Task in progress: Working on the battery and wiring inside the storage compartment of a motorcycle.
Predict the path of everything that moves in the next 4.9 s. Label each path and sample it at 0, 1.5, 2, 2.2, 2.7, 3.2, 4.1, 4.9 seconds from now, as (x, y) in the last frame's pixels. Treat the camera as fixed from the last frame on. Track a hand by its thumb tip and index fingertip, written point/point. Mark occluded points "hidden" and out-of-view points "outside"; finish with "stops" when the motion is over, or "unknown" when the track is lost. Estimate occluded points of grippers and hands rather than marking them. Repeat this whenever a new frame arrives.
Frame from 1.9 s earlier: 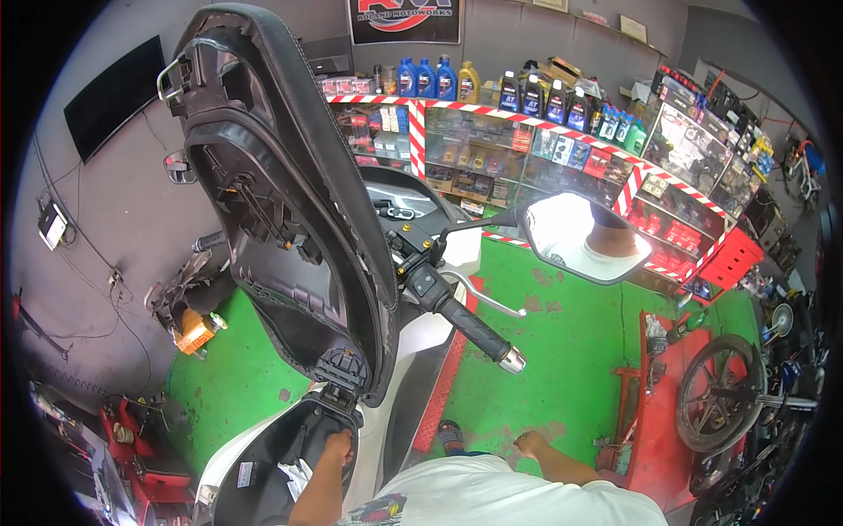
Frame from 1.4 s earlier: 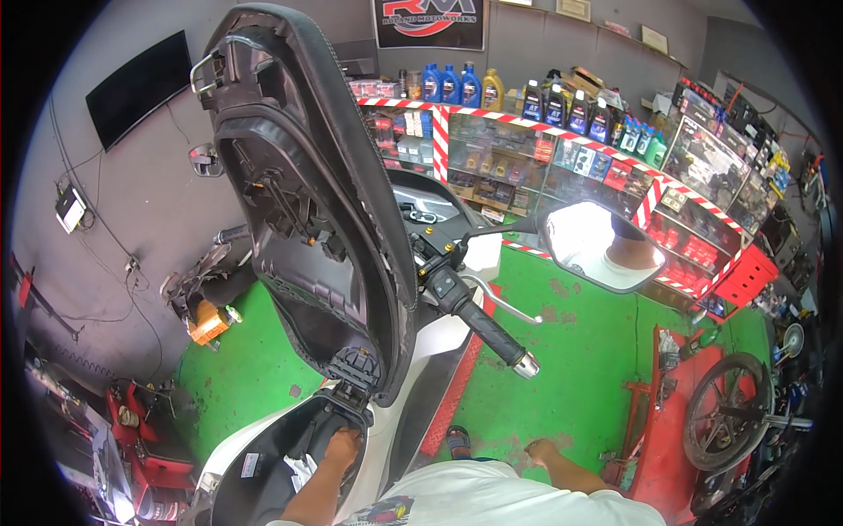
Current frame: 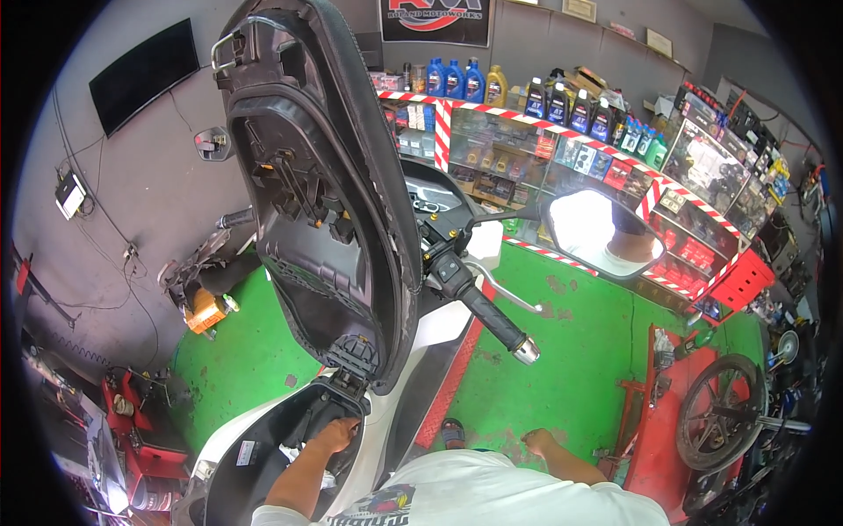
left hand: (356, 433)/(359, 420) (359, 426)/(356, 416) (352, 425)/(359, 419) (355, 429)/(358, 419) (352, 416)/(357, 422) (353, 424)/(356, 416) (359, 426)/(358, 423) (350, 419)/(358, 417)

